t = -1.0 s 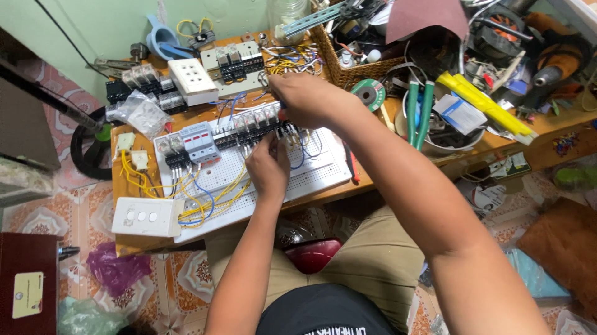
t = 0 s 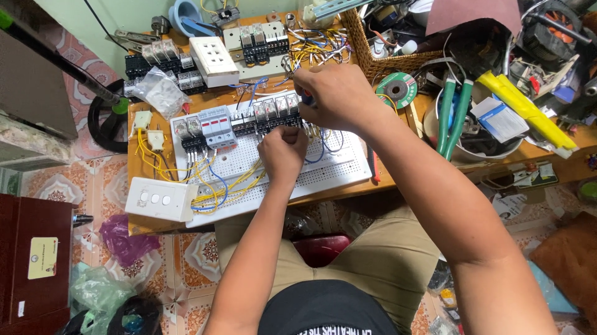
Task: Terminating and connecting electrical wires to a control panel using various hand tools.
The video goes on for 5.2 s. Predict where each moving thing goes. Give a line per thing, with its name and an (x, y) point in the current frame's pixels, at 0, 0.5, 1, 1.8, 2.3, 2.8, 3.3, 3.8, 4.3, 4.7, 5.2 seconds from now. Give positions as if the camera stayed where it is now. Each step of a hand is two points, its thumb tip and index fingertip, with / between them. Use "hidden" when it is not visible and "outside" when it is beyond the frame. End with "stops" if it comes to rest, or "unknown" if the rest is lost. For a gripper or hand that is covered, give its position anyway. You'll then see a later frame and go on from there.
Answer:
right hand: (304, 106)/(306, 92) (300, 101)/(303, 95) (300, 99)/(307, 88) (296, 110)/(297, 99) (297, 101)/(296, 84) (295, 100)/(296, 91) (291, 102)/(294, 96) (284, 102)/(286, 92) (292, 105)/(293, 93) (298, 97)/(290, 89) (298, 97)/(293, 93)

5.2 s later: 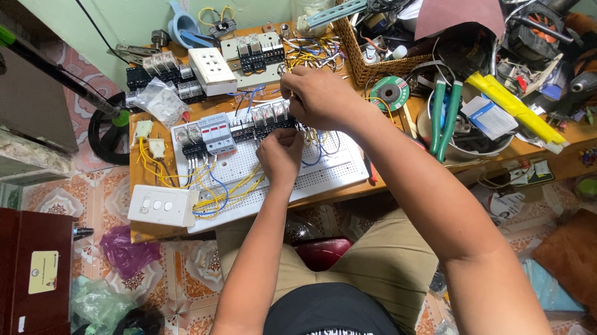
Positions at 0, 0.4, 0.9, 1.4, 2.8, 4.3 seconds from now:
right hand: (294, 101)/(289, 97) (293, 102)/(290, 98) (299, 105)/(287, 98) (289, 111)/(289, 91) (285, 102)/(299, 88) (399, 215)/(388, 221)

